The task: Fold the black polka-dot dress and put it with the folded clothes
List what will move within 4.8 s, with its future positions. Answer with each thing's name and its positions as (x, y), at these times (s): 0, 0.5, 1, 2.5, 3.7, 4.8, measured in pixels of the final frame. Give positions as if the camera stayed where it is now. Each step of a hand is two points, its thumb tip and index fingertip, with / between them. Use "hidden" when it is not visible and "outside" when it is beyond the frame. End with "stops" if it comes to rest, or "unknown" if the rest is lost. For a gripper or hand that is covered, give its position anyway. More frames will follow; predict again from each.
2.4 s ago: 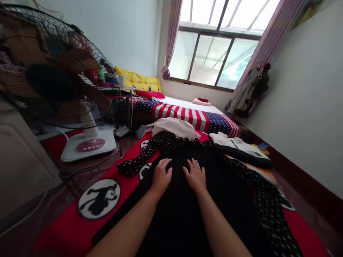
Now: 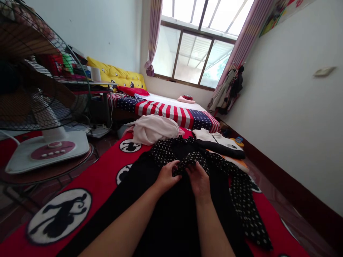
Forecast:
black dress with polka-dot sleeves: (182, 194) (178, 194) (178, 196) (176, 199) stops
left hand: (180, 176)/(181, 162) (172, 166)/(173, 163) (170, 159)/(172, 162) (178, 163)/(178, 161) (179, 168)/(176, 165) (167, 163)/(169, 169)
right hand: (196, 163)/(194, 161) (197, 162)/(206, 157) (193, 164)/(196, 162) (182, 167)/(183, 162) unknown

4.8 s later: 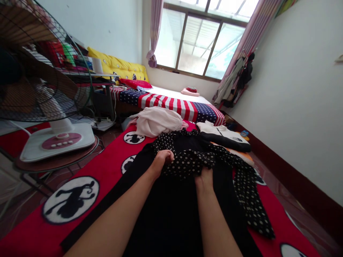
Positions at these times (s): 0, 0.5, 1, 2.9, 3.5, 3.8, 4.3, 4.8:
black dress with polka-dot sleeves: (180, 190) (180, 188) (184, 186) (198, 188) (198, 176) (196, 175) (196, 173) (199, 172)
left hand: (171, 154)/(172, 160) (167, 147)/(170, 151) (150, 152)/(146, 142) (182, 184)/(185, 182) (185, 167)/(182, 157) (185, 168)/(183, 157) (185, 168)/(183, 158) (187, 169)/(188, 159)
right hand: (200, 156)/(201, 155) (183, 162)/(182, 164) (168, 175)/(171, 169) unknown

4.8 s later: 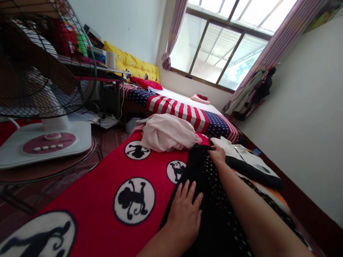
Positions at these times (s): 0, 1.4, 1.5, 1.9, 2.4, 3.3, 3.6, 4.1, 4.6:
black dress with polka-dot sleeves: (212, 207) (210, 249) (210, 249) (210, 249) (210, 249) (212, 228) stops
left hand: (203, 212)/(204, 194) (203, 213)/(206, 199) (203, 213)/(205, 200) (194, 242)/(199, 214) outside (200, 226)/(201, 205) (202, 230)/(205, 208) (204, 233)/(206, 211) (205, 233)/(206, 212)
right hand: (207, 151)/(207, 149) (209, 214)/(206, 204) (213, 241)/(209, 229) outside outside (213, 179)/(219, 169) (228, 181)/(225, 173) (186, 171)/(190, 162) (210, 232)/(209, 208)

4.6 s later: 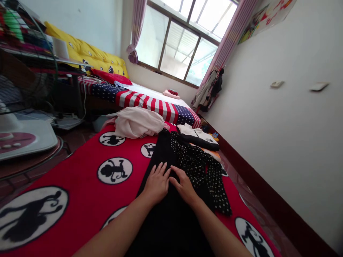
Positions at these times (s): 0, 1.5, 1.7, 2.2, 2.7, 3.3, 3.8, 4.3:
black dress with polka-dot sleeves: (180, 184) (181, 182) (182, 181) (185, 177) (179, 176) (171, 176) (174, 173) (172, 171)
right hand: (172, 176)/(172, 165) (200, 159)/(198, 160) (212, 151)/(209, 151) (229, 147)/(228, 144) unknown

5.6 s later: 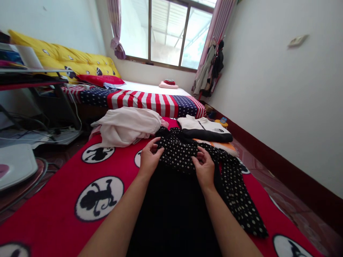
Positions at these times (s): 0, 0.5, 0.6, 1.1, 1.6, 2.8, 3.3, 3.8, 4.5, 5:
black dress with polka-dot sleeves: (177, 187) (183, 194) (183, 194) (183, 194) (189, 203) (179, 219) hidden (178, 229) (178, 184) (178, 179)
left hand: (162, 150)/(160, 140) (175, 162)/(176, 153) (176, 163)/(176, 153) (173, 177)/(172, 162) (170, 178)/(174, 171) (171, 178)/(172, 165) (161, 166)/(166, 162) (172, 182)/(169, 168) (163, 187)/(173, 182) (169, 191)/(174, 172)
right hand: (193, 157)/(197, 148) (175, 162)/(176, 151) (176, 163)/(177, 151) (214, 187)/(214, 173) (236, 196)/(236, 188) (299, 139)/(303, 141) (252, 177)/(249, 172) (189, 181)/(188, 185) (174, 132)/(177, 134) (169, 139)/(174, 138)

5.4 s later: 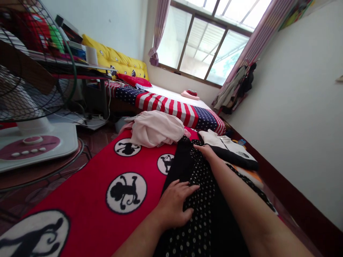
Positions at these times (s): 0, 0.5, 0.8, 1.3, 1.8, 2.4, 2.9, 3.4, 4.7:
black dress with polka-dot sleeves: (201, 196) (199, 193) (198, 206) (202, 217) (197, 215) (195, 226) (222, 255) (186, 211) (198, 254)
left hand: (191, 212)/(201, 186) (189, 207)/(197, 185) (188, 197)/(194, 184) (188, 204)/(198, 197) (189, 188)/(189, 176) (176, 183)/(174, 168) (217, 123)/(213, 119) (162, 117)/(159, 112) outside/(185, 227)
right hand: (194, 149)/(199, 149) (189, 147)/(189, 144) (192, 149)/(195, 144) (247, 217)/(251, 206) (316, 191)/(308, 192) outside outside outside/(197, 247) outside

